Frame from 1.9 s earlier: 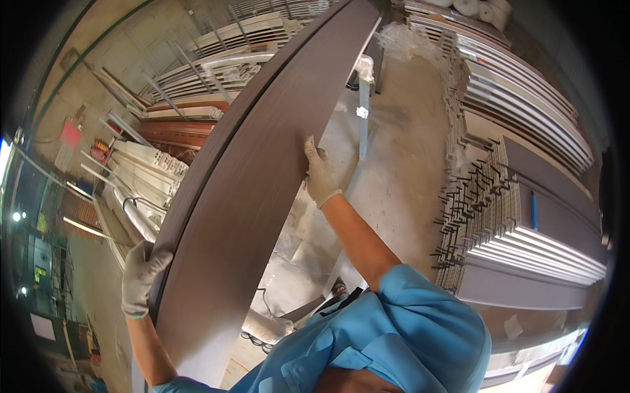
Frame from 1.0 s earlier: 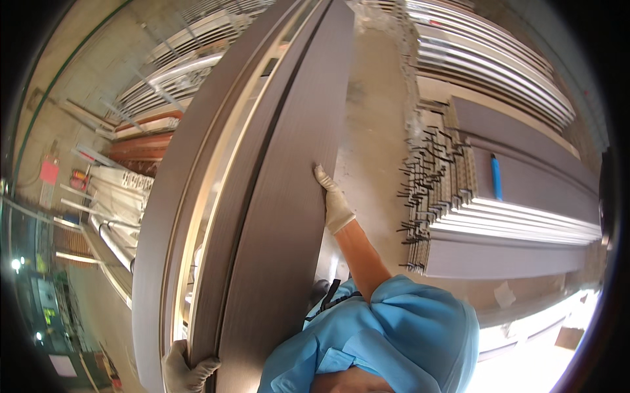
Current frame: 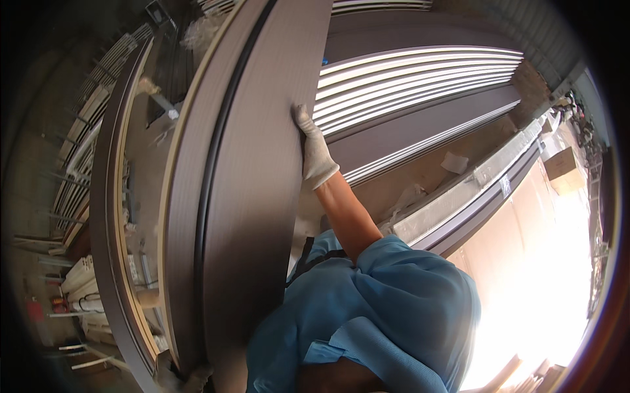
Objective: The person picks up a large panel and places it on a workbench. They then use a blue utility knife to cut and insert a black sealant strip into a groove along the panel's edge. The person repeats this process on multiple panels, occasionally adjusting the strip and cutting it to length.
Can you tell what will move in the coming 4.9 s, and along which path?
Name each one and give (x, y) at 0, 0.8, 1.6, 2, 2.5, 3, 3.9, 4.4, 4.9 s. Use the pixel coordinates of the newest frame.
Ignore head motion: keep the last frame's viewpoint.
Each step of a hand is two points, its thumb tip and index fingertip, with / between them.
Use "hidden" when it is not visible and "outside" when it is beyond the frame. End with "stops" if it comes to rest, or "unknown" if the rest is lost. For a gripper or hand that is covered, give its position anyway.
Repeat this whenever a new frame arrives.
long gray-brown panel with black seal: (241, 196) (366, 144) (379, 185) (395, 149) (385, 127) (363, 117) (341, 105) (335, 71) (326, 49)
left hand: (205, 366)/(182, 356) (295, 233)/(264, 216) (289, 250)/(261, 224) (339, 184)/(304, 162) (352, 128)/(324, 118) (304, 89)/(286, 98) (258, 95)/(248, 106) (247, 70)/(235, 82) (236, 61)/(230, 72)
right hand: (299, 104)/(272, 111) (439, 71)/(421, 65) (501, 93)/(485, 73) (510, 54)/(497, 42) (473, 35)/(468, 32) (494, 61)/(492, 61) (416, 61)/(412, 65) (378, 48)/(378, 52) (354, 32)/(356, 39)

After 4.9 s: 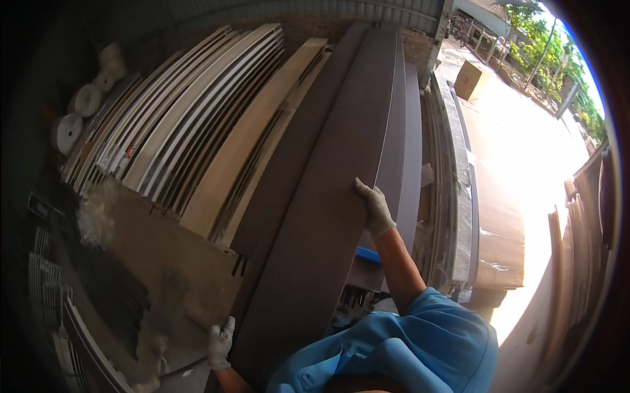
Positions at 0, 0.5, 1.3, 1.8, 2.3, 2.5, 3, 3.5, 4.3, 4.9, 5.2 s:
long gray-brown panel with black seal: (310, 211) (291, 202) (286, 199) (286, 215) (263, 293) (254, 293) (267, 295) (284, 255) (276, 244) (279, 222) (296, 202)
left hand: (230, 317)/(227, 326) (214, 313)/(212, 323) (218, 279)/(215, 285) (217, 266)/(213, 276) (210, 303)/(203, 313) (194, 317)/(200, 328) (205, 338)/(207, 343) outside (202, 375)/(205, 369) (221, 306)/(228, 298) (230, 272)/(242, 264)
right hand: (356, 179)/(353, 182) (324, 172)/(317, 180) (314, 179)/(324, 177) (237, 188)/(242, 179) (222, 257)/(227, 248) (220, 263)/(230, 252) (254, 194)/(247, 186) (351, 168)/(351, 161) (389, 172)/(408, 162) stops

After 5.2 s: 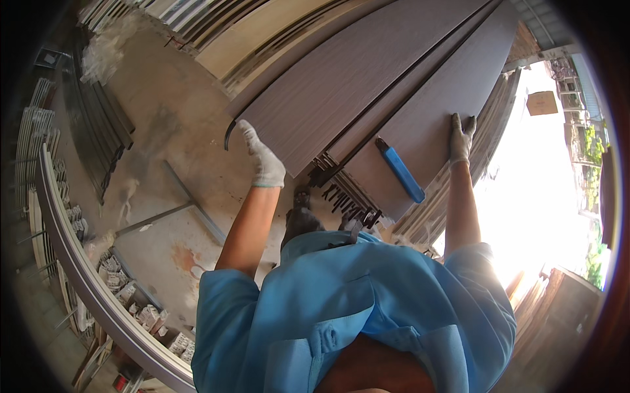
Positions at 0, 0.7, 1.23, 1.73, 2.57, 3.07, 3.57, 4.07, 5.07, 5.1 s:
long gray-brown panel with black seal: (349, 79) (369, 59) (379, 48) stops
blue utility knife: (400, 171) (400, 171) (400, 171) (400, 149) (195, 362) (193, 333) outside (177, 392) (84, 242) (81, 234)
black rubber sealant strip: hidden hidden hidden hidden outside outside outside outside (129, 349) (125, 345)
left hand: (237, 124)/(253, 119) (271, 94)/(265, 105) (282, 185)/(283, 181) (301, 264)/(298, 255) outside outside outside outside (111, 269)/(113, 261) (109, 265)/(111, 259)
right hand: (455, 114)/(474, 116) (456, 111)/(476, 115) (396, 159)/(407, 136) (394, 146)/(396, 131) (189, 345)/(179, 342) (183, 320)/(185, 302) outside (149, 382)/(152, 384) (79, 238)/(82, 239) (76, 228)/(79, 229)

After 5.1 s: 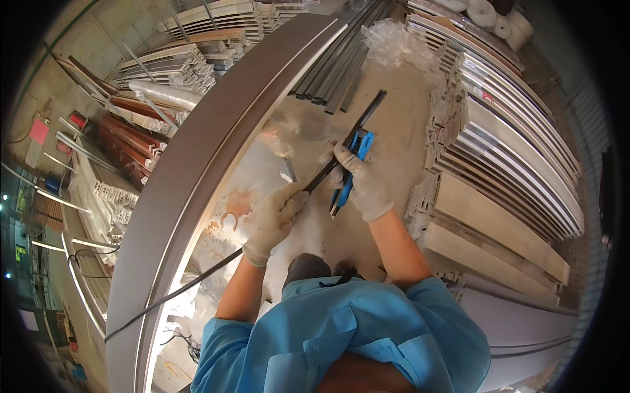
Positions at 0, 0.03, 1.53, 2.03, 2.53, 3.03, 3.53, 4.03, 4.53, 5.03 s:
blue utility knife: (352, 172) (358, 164) (349, 31) (344, 33) (344, 32) (348, 35) (382, 64) (373, 58) (349, 27) (338, 37)
black rubber sealant strip: (222, 264) (227, 257) (302, 42) (311, 31) (308, 28) (307, 30) (279, 79) (275, 73) (242, 94) (244, 95)
left hand: (303, 197)/(305, 193) (305, 193)/(307, 189) (322, 45)/(320, 43) (332, 31)/(325, 25) (335, 30)/(329, 25) (332, 30)/(328, 27) (286, 74)/(280, 68) (277, 76)/(274, 71) (289, 84)/(281, 85) (294, 88)/(285, 93)
right hand: (337, 146)/(328, 146) (345, 138)/(336, 138) (337, 24)/(337, 25) (333, 24)/(332, 27) (333, 25)/(333, 27) (337, 28)/(335, 30) (376, 56)/(373, 59) (365, 48)/(366, 49) (348, 27)/(352, 25) (337, 38)/(341, 36)

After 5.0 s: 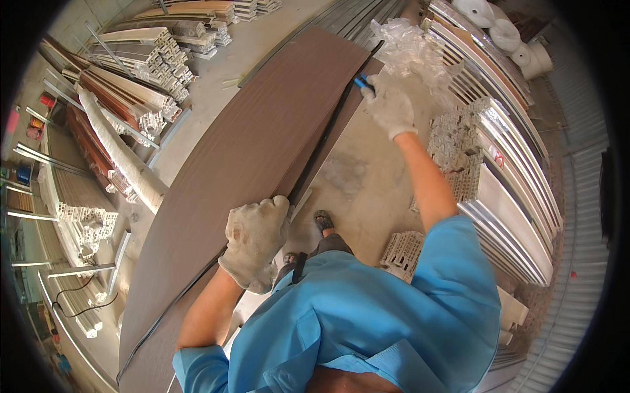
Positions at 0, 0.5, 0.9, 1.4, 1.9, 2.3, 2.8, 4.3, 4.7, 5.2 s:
blue utility knife: (365, 85) (335, 137) (376, 70) (352, 96) (237, 276) (312, 200) (323, 137) (261, 268) (226, 293) (179, 384)
black rubber sealant strip: (214, 261) (195, 283) (203, 300) (212, 311) (171, 320) (179, 335) (181, 353) (168, 376) (168, 385) outside
left hand: (287, 210)/(274, 217) (266, 216)/(256, 209) (193, 319)/(185, 318) (212, 321)/(209, 319) (227, 307)/(217, 302) (169, 358)/(160, 351) (165, 382)/(162, 384) outside outside outside
right hand: (364, 89)/(370, 84) (330, 142)/(331, 125) (375, 72)/(379, 64) (351, 97)/(357, 91) (241, 284)/(244, 268) (305, 206)/(316, 189) (321, 141)/(330, 127) (257, 278)/(269, 256) (222, 300)/(235, 287) (181, 388)/(184, 383)

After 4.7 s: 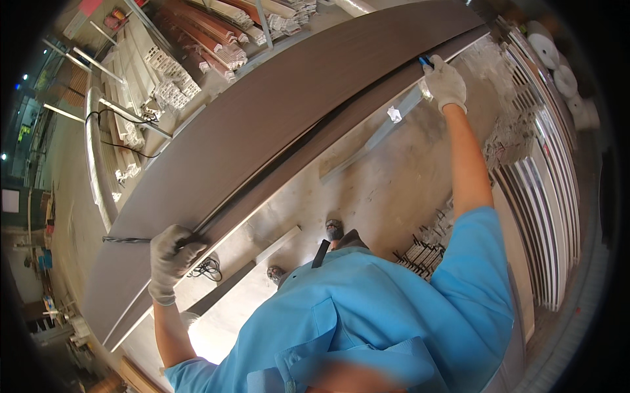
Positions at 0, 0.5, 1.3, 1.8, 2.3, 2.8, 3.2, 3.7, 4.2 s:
blue utility knife: (427, 64) (311, 150) (254, 196) (254, 193) (286, 166) (170, 273) (184, 266) (211, 285) (170, 336)
black rubber sealant strip: (276, 160) (256, 194) (199, 232) (217, 209) (206, 220) (162, 271) (143, 291) (103, 321) (105, 334)
left hand: (202, 242)/(194, 240) (223, 242)/(211, 239) (129, 301)/(128, 297) (147, 297)/(142, 293) (152, 288)/(148, 287) (155, 295)/(152, 283) (100, 313)/(94, 309) (67, 320)/(62, 318) (93, 342)/(95, 339)
right hand: (426, 64)/(433, 64) (308, 160)/(321, 150) (255, 204)/(260, 186) (257, 201)/(262, 185) (281, 171)/(297, 164) (171, 281)/(177, 271) (181, 272)/(188, 257) (198, 287)/(217, 274) (161, 331)/(170, 325)

